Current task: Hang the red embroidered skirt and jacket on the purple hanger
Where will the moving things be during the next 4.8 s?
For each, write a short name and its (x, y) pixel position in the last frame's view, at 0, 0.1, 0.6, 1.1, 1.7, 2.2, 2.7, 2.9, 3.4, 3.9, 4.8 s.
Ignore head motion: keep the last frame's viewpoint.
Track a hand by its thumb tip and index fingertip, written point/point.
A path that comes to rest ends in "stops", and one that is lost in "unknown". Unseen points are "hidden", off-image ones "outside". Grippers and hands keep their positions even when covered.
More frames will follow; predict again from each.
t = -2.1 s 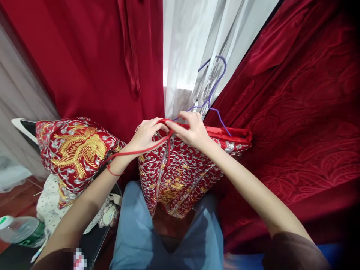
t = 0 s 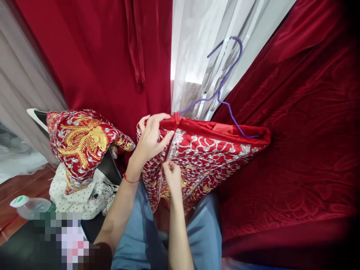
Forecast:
red embroidered skirt: (191, 159) (191, 157) (191, 156) (198, 160) (201, 160) (199, 160) (186, 162) (185, 163) (184, 169) (184, 169) (189, 159)
left hand: (170, 131)/(168, 118) (159, 137)/(156, 127) (161, 164)/(163, 164) (164, 163)/(165, 165) (173, 116)/(168, 117) (160, 150)/(162, 151) (164, 178)/(164, 174) (156, 132)/(155, 128) (144, 103)/(142, 111) (153, 111)/(152, 118) (163, 126)/(168, 130)
right hand: (162, 162)/(162, 167) (162, 163)/(162, 168) (163, 160)/(162, 166) (168, 130)/(168, 137) (168, 136)/(165, 142) (180, 141)/(175, 150) (235, 150)/(239, 138) (248, 146)/(248, 140) (245, 142)/(233, 145) (236, 134)/(233, 131) (162, 142)/(161, 148)

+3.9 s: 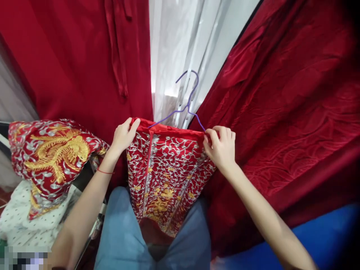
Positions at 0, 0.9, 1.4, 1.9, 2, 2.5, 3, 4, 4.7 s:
red embroidered skirt: (168, 171) (171, 161) (178, 160) (177, 165) (178, 164) (176, 169) (162, 179) (169, 168) (168, 167)
left hand: (137, 120)/(136, 126) (147, 134)/(151, 137) (150, 137)/(150, 143) (147, 144)/(145, 143) (146, 145)/(147, 145) (148, 146)/(146, 143) (140, 144)/(140, 143) (141, 129)/(137, 132) (142, 129)/(143, 133)
right hand: (205, 137)/(203, 135) (146, 148)/(145, 154) (154, 151)/(153, 152) (150, 141)/(153, 142) (153, 142)/(156, 142) (151, 143)/(160, 137) (154, 165)/(152, 169) (183, 147)/(180, 150) (157, 135)/(161, 141)

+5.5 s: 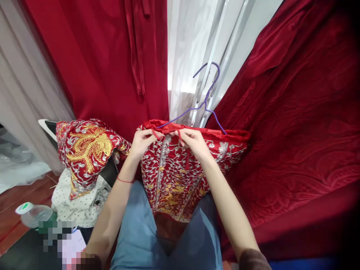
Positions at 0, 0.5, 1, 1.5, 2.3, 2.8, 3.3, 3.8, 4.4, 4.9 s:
red embroidered skirt: (181, 167) (180, 165) (182, 168) (185, 168) (183, 166) (185, 169) (181, 173) (176, 208) (235, 228) hidden
red and gold embroidered jacket: (89, 149) (89, 149) (89, 149) (89, 149) (89, 149) (89, 149) (76, 152) (77, 158) outside (166, 225)
left hand: (162, 132)/(160, 137) (168, 138)/(165, 136) (150, 126)/(150, 126) (155, 128)/(155, 131) (157, 120)/(153, 116) (153, 116)/(152, 120) (127, 147)/(103, 128) (76, 153)/(76, 142) (148, 154)/(165, 168) (145, 127)/(146, 129)
right hand: (176, 129)/(170, 135) (166, 134)/(163, 134) (186, 131)/(183, 131) (190, 140)/(187, 138) (231, 146)/(230, 136) (251, 144)/(238, 139) (214, 147)/(225, 127) (159, 163)/(160, 136) (168, 169)/(167, 151) (201, 154)/(203, 137)

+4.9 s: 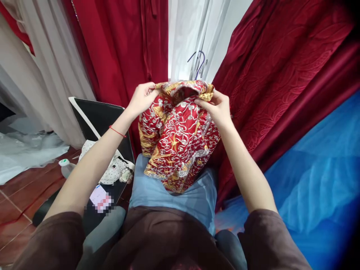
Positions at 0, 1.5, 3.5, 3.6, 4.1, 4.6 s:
red embroidered skirt: hidden (188, 138) (184, 148) stops
red and gold embroidered jacket: (177, 135) (134, 112) (172, 89) (172, 88) (171, 92) (168, 88)
left hand: (163, 88)/(162, 93) (155, 70)/(146, 64) (158, 81)/(156, 79) (156, 80)/(154, 78) (146, 90)/(152, 90) (152, 76)/(156, 76)
right hand: (195, 99)/(196, 95) (167, 102)/(172, 111) (190, 97)/(190, 97) (192, 98)/(191, 97) (202, 96)/(197, 96) (217, 91)/(223, 87)

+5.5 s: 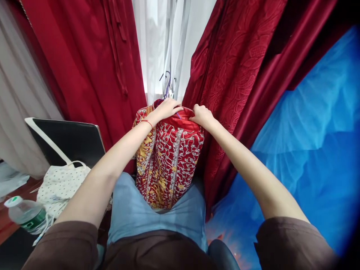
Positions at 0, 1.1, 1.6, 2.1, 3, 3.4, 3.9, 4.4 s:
red and gold embroidered jacket: (149, 139) (158, 142) (158, 143) (159, 139) (162, 138) (162, 137) (162, 137) (164, 134)
left hand: (183, 108)/(179, 111) (188, 122)/(183, 109) (175, 110)/(173, 109) unknown
right hand: (191, 118)/(194, 109) (201, 127)/(203, 126) (189, 159)/(192, 158) (158, 157)/(160, 155) (166, 172)/(164, 177) (162, 175)/(163, 177) (158, 178)/(160, 178) (158, 179)/(159, 177)

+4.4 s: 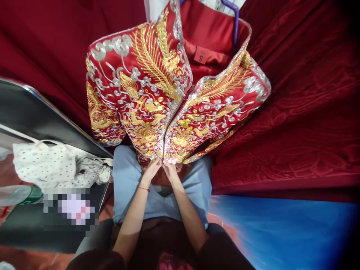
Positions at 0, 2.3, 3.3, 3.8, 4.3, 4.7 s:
red and gold embroidered jacket: (174, 97) (176, 98) (174, 101) (171, 103) (170, 106) (169, 108)
left hand: (160, 157)/(160, 156) (160, 160)/(160, 158) (162, 158)/(161, 155) (164, 144)/(165, 145) (168, 149)/(168, 149) (167, 149)/(168, 146)
right hand: (163, 161)/(164, 157) (161, 163)/(161, 165) (165, 143)/(164, 145) (164, 140)/(165, 145) (174, 127)/(170, 129) (186, 94)/(181, 101)

